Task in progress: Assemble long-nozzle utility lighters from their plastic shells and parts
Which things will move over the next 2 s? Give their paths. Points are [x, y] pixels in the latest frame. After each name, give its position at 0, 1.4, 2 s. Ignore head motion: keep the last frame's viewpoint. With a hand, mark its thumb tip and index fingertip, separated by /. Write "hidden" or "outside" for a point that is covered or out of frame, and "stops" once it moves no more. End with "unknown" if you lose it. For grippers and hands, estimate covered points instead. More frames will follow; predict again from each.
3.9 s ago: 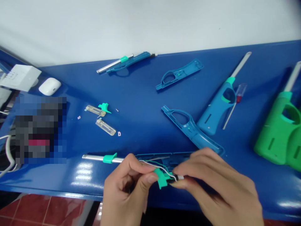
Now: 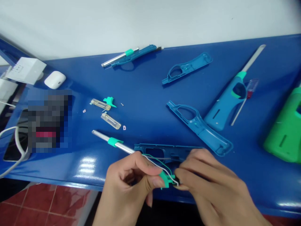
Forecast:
left hand: [165, 170]/[156, 179] [158, 167]/[159, 165] [154, 163]/[158, 162]
right hand: [187, 178]/[178, 189] [183, 169]/[169, 163] [181, 166]/[169, 165]

